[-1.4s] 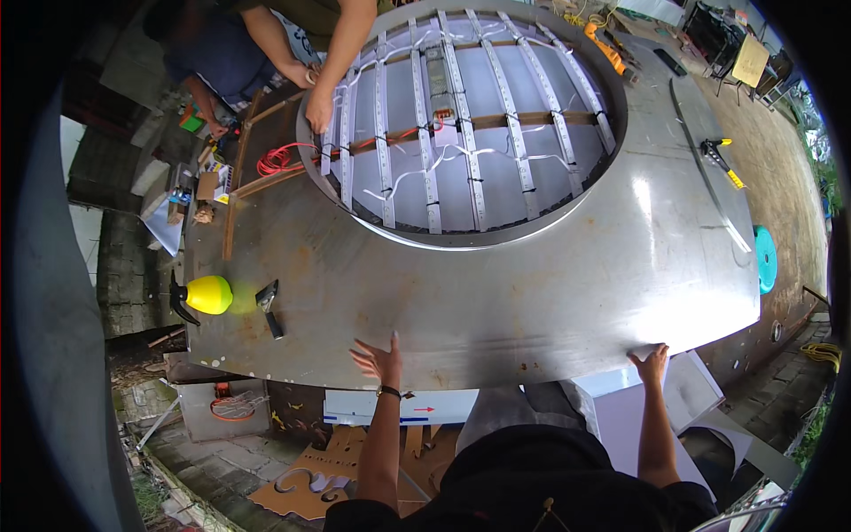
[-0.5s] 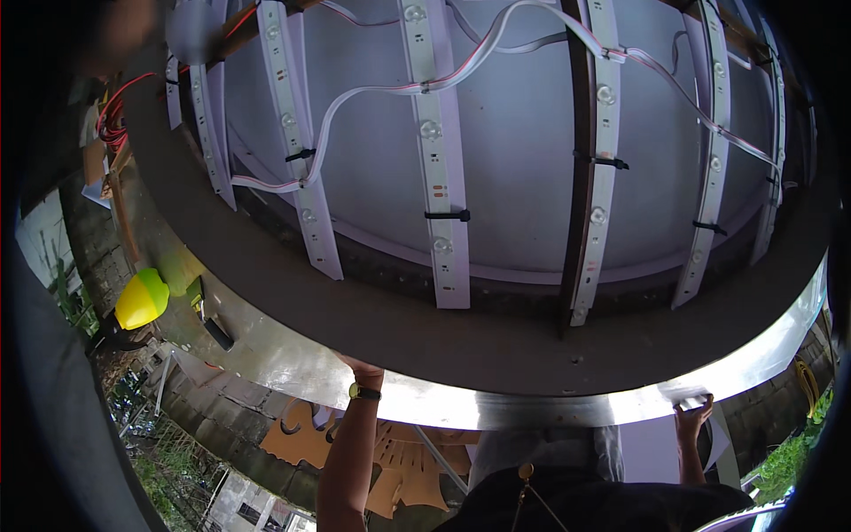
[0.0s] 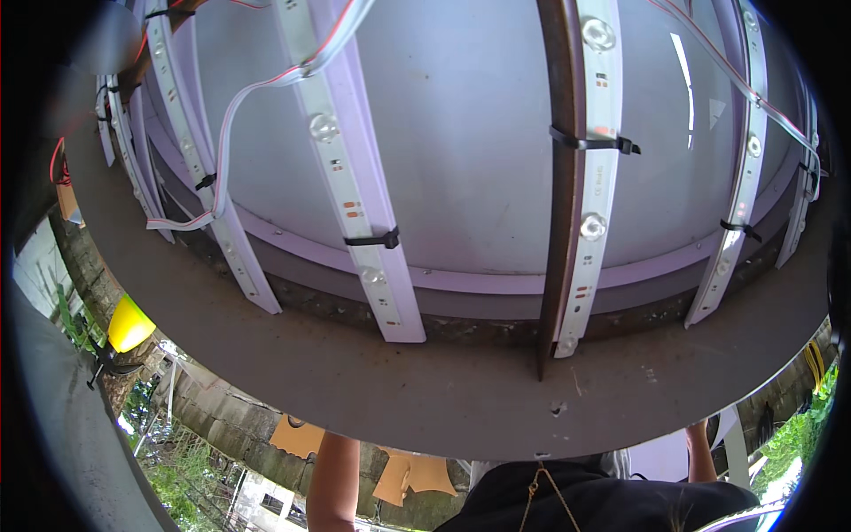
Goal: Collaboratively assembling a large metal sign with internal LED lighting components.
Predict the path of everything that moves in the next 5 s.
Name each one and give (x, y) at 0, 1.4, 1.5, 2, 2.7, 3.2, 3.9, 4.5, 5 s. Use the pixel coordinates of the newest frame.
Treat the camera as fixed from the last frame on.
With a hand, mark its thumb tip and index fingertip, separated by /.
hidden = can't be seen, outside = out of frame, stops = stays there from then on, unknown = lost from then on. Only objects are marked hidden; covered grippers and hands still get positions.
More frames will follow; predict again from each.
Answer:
left hand: (326, 357)/(278, 345) (312, 323)/(274, 310) (312, 324)/(273, 312) (311, 299)/(263, 298) (325, 280)/(286, 276) (323, 284)/(280, 296) (367, 302)/(332, 320) (368, 306)/(337, 320) (375, 306)/(342, 321)
right hand: (683, 402)/(706, 387) (666, 397)/(712, 382) (664, 396)/(711, 382) (657, 382)/(705, 372) (660, 363)/(706, 353) (728, 320)/(737, 336) (726, 318)/(737, 330) (726, 318)/(738, 329) (786, 317)/(802, 322)

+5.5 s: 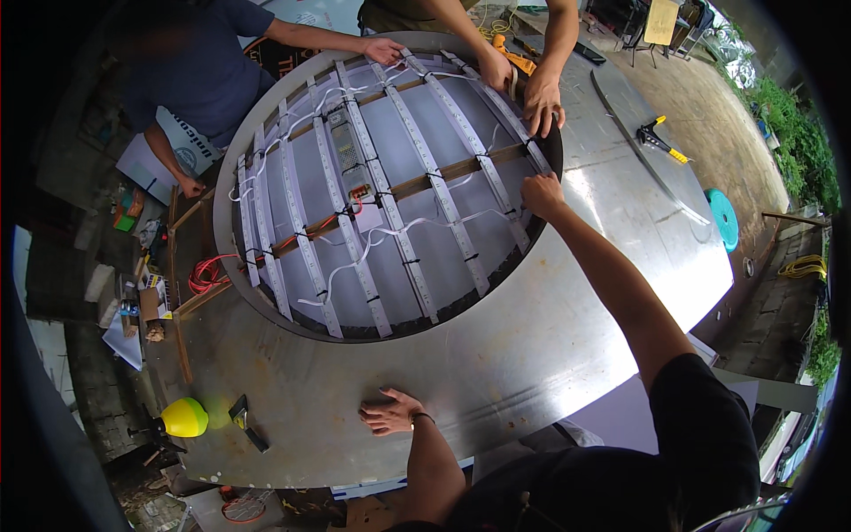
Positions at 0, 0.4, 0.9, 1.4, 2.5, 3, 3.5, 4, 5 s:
right hand: (524, 202)/(527, 200) (524, 200)/(527, 198) (530, 203)/(532, 200) (540, 198)/(539, 196) (541, 201)/(542, 199) (407, 265)/(406, 257) (307, 300)/(306, 298) (311, 315)/(308, 298) (295, 335)/(298, 301)

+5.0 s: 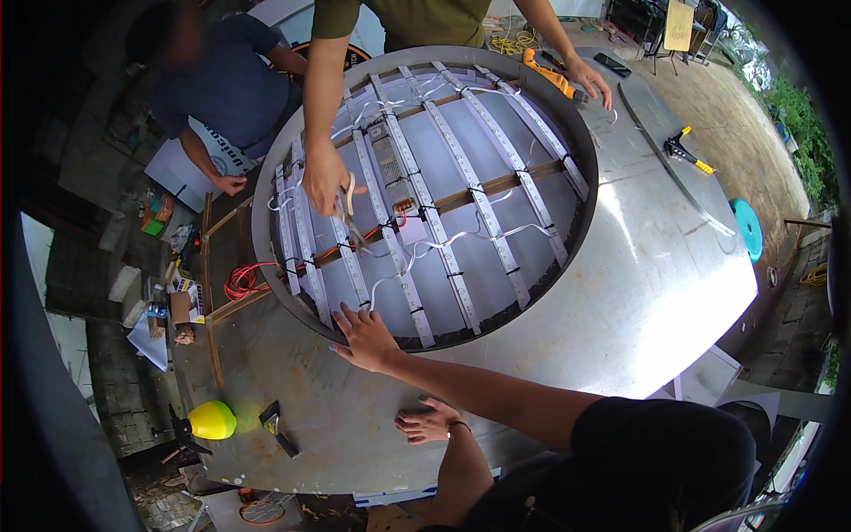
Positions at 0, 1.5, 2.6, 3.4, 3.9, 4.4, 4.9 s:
short white wire piece: hidden hidden hidden (493, 118) (527, 137) (594, 211) (635, 270)
right hand: (336, 343)/(340, 310) (332, 358)/(350, 320) (330, 364)/(343, 327) (492, 112)/(462, 81) (535, 139)/(519, 128) (650, 260)/(644, 249) (653, 302)/(664, 286)

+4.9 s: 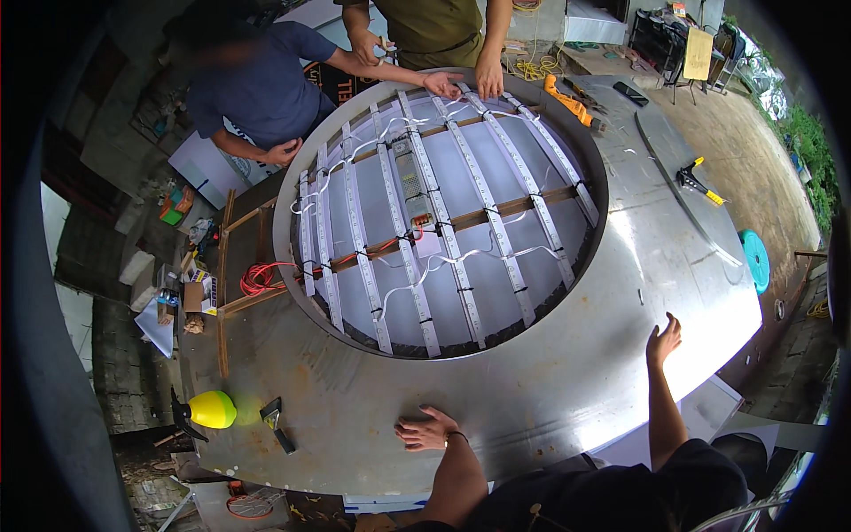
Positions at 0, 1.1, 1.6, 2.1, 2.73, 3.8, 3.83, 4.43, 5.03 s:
right hand: (657, 329)/(668, 313) (650, 347)/(667, 352) stops

